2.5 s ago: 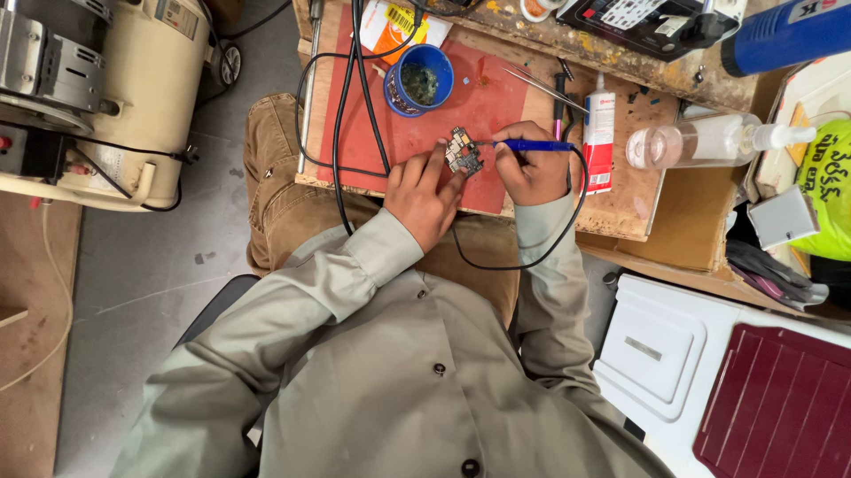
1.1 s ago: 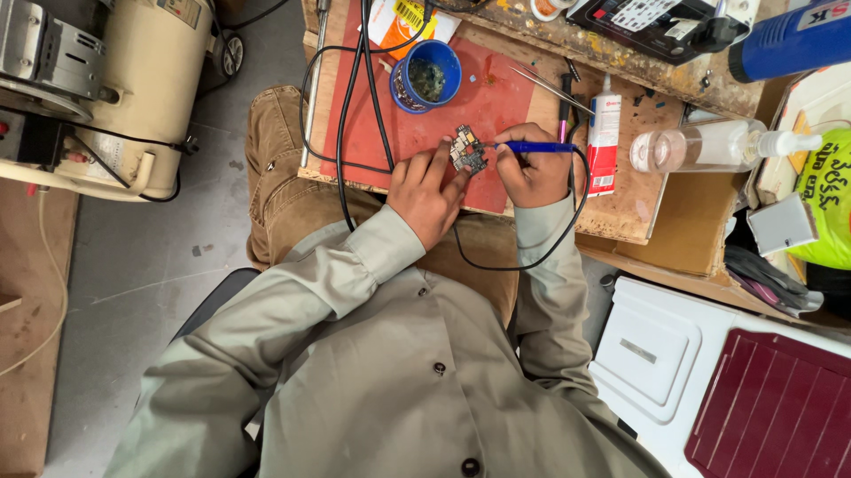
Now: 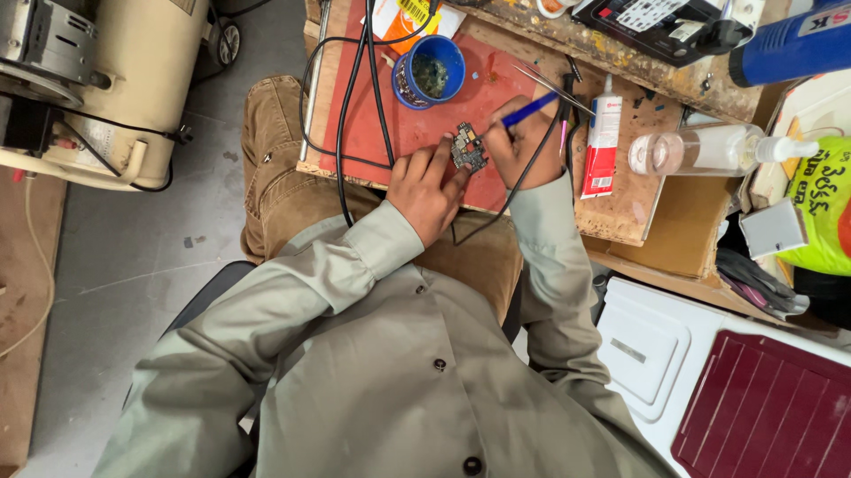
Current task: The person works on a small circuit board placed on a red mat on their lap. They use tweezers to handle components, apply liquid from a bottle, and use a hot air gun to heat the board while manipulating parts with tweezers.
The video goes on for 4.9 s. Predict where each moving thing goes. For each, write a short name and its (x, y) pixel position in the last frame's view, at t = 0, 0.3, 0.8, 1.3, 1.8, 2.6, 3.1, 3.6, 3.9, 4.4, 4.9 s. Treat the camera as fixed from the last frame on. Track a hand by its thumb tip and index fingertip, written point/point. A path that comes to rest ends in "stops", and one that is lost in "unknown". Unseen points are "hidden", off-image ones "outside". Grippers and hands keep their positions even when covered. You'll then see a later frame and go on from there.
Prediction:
blue soldering iron: (521, 113) (523, 98) (544, 134) (535, 172) (533, 177) (527, 178) (530, 170) stops
right hand: (496, 127)/(494, 125) (493, 112)/(500, 111) (526, 129)/(524, 125) (511, 162)/(516, 155) (509, 164)/(515, 158) (502, 167)/(507, 162) (503, 159)/(506, 154) stops

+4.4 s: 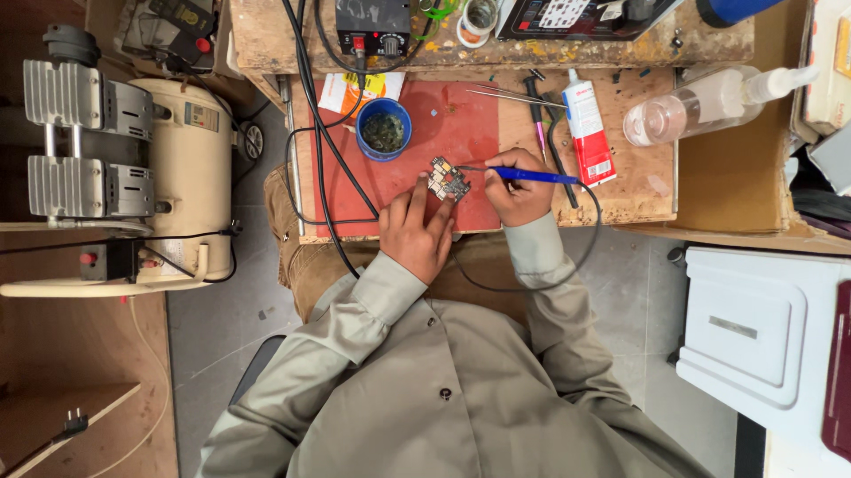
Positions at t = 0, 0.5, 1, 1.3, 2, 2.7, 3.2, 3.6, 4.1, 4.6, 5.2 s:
blue soldering iron: (519, 174) (514, 174) (512, 174) (513, 173) (506, 173) (486, 132) (493, 155) (507, 162) (482, 155) (473, 150) (498, 162)
right hand: (488, 170)/(491, 165) (487, 171)/(490, 166) (483, 171)/(489, 165) (484, 170)/(489, 164) (478, 171)/(482, 167) (462, 148)/(475, 151) (469, 168)/(472, 166) (476, 168)/(481, 168) (457, 162)/(463, 165) (451, 156)/(465, 163) (468, 169)/(475, 167)

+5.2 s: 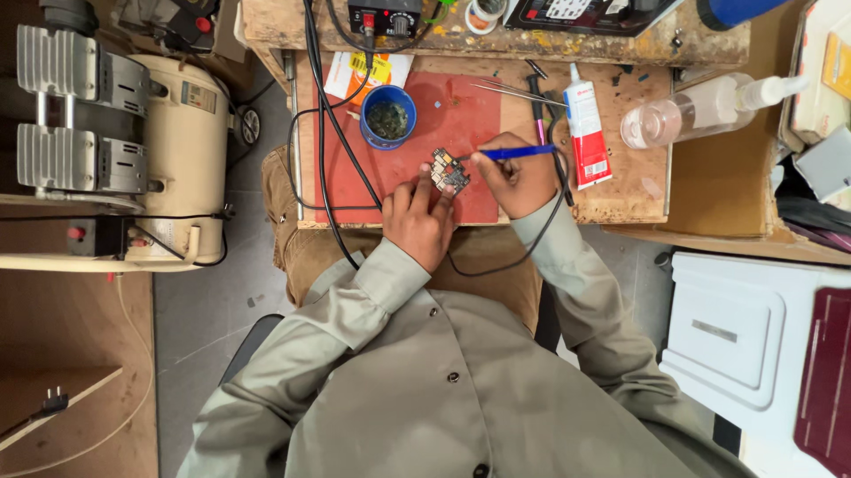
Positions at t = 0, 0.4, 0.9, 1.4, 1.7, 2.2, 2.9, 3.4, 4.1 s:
blue soldering iron: (507, 153) (542, 156) (508, 166) (499, 165) (465, 145) (473, 162) (538, 180) (503, 159) (492, 133)
left hand: (447, 209)/(450, 186) (448, 210)/(449, 188) (448, 209)/(450, 185) (449, 209)/(450, 185) (448, 207)/(451, 184) (450, 206)/(448, 183) (453, 200)/(443, 175) (414, 171)/(423, 172) (405, 168)/(422, 175)
right hand: (476, 159)/(483, 157) (514, 149)/(510, 148) (475, 163)/(474, 160) (475, 159)/(474, 160) (448, 145)/(456, 151) (457, 156)/(461, 159) (520, 165)/(524, 150) (501, 148)/(487, 115) (529, 109)/(525, 98)

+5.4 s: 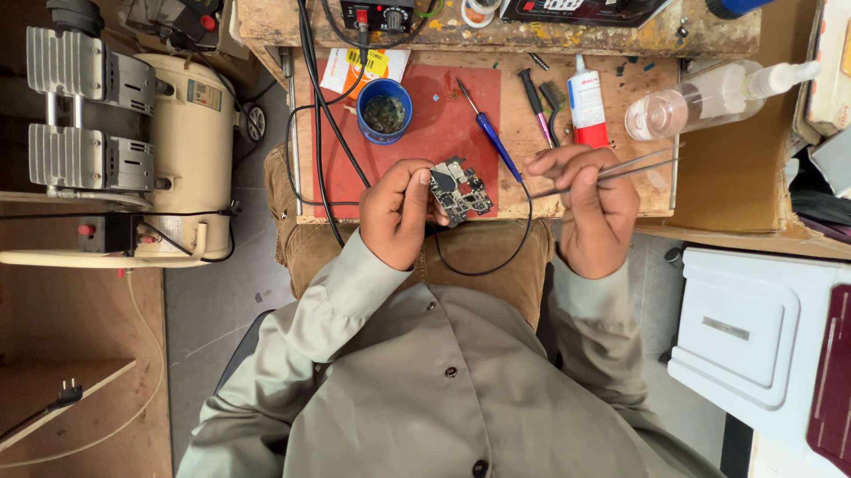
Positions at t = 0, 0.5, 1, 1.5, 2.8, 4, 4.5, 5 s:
small circuit board: (459, 190) (462, 197) (467, 199) (468, 205) (458, 194) (441, 174) (449, 179) (446, 180)
metal tweezers: (605, 174) (537, 194) (531, 203) (530, 207) (515, 199) (544, 175) (536, 183) (523, 181)
left hand: (424, 173)/(439, 175) (428, 181)/(439, 178) (440, 190)/(447, 184) (443, 195)/(447, 187) (455, 201)/(442, 193) (429, 176)/(429, 172) (435, 181)/(437, 177) (433, 181)/(435, 181)
right hand: (587, 174)/(568, 182) (523, 204)/(528, 180) (517, 209)/(530, 198) (517, 211)/(530, 200) (507, 202)/(526, 193) (539, 173)/(552, 177) (529, 181)/(526, 186) (519, 177)/(509, 199)

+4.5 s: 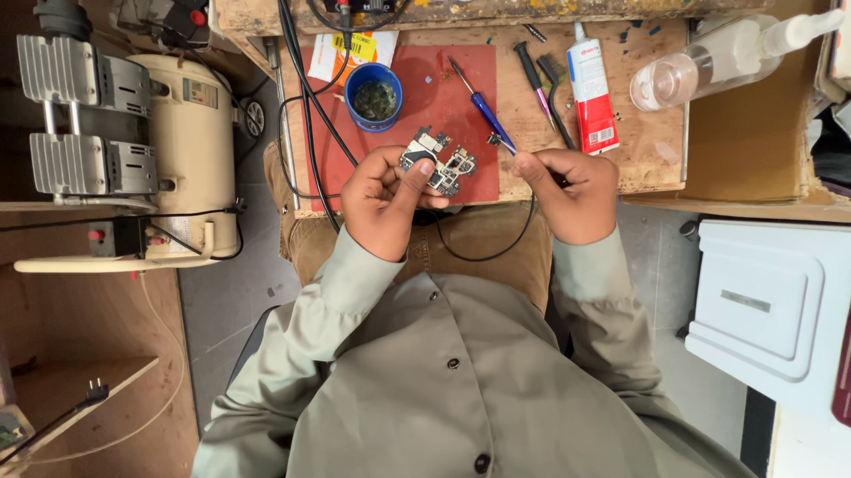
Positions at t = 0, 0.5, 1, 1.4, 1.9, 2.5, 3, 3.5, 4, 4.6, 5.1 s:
small circuit board: (437, 162) (435, 164) (437, 169) (412, 169) (394, 171) (315, 193) (278, 204) (282, 203) (283, 203) (291, 205) (293, 205)
metal tweezers: (529, 161) (517, 160) (510, 161) (521, 147) (485, 164) (419, 183) (432, 170) (416, 156) (388, 96) (385, 181) (431, 114)
blue mug: (374, 97) (374, 97) (374, 97) (374, 97) (374, 97) (374, 97) (374, 97) (374, 97) (375, 96) (379, 156) (434, 86)
left hand: (422, 165)/(425, 161) (422, 165)/(425, 166) (424, 168)/(426, 170) (402, 171)/(403, 170) (386, 178)/(384, 169) (307, 202)/(305, 200) (266, 208)/(265, 208) (268, 207)/(268, 205) (272, 205)/(270, 204) (278, 207)/(276, 205) (280, 204)/(280, 204)
right hand: (521, 159)/(519, 165) (513, 156)/(504, 180) (517, 147)/(500, 180) (524, 143)/(515, 159) (483, 169)/(486, 158) (424, 188)/(424, 173) (440, 173)/(441, 161) (423, 161)/(426, 149) (353, 122)/(394, 65) (364, 179)/(392, 135) (414, 109)/(449, 85)

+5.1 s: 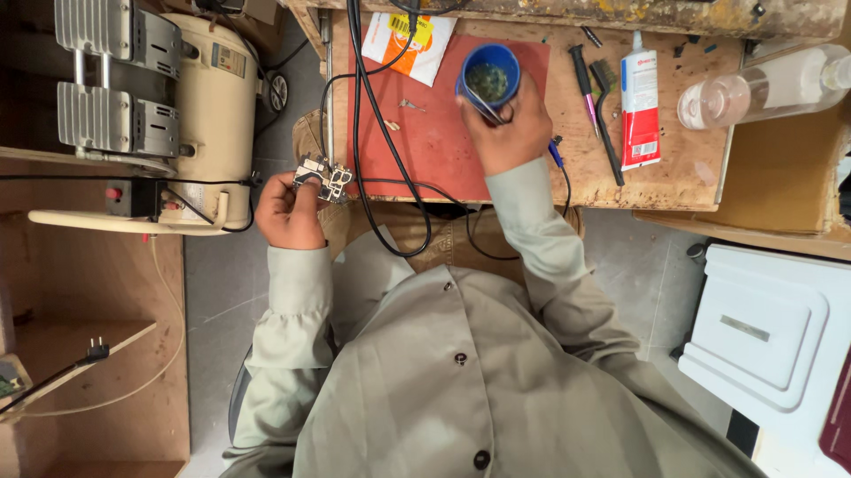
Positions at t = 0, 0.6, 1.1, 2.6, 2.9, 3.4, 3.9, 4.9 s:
small circuit board: (323, 181) (324, 178) (329, 173) (472, 147) (470, 146) (471, 140) (472, 139) (486, 159)
metal tweezers: (481, 105) (496, 89) (430, 104) (803, 179) (687, 167) (595, 96) stops
blue mug: (488, 77) (498, 69) (423, 62) stops
clear spray bottle: (771, 86) (771, 86) (771, 86) (771, 86) (771, 86) (771, 86) (787, 89) (498, 239)
left hand: (310, 179)/(310, 179) (312, 178)/(312, 178) (317, 175)/(315, 174) (465, 158)/(463, 150) (463, 154)/(459, 148) (461, 153)/(459, 144) (462, 151)/(460, 144) (474, 170)/(471, 170)
right hand: (460, 98)/(501, 78) (473, 93)/(508, 58) (418, 110)/(454, 59) (728, 171)/(735, 150) (685, 157)/(651, 152) (635, 101)/(661, 91) (776, 83)/outside (477, 202)/(526, 168)

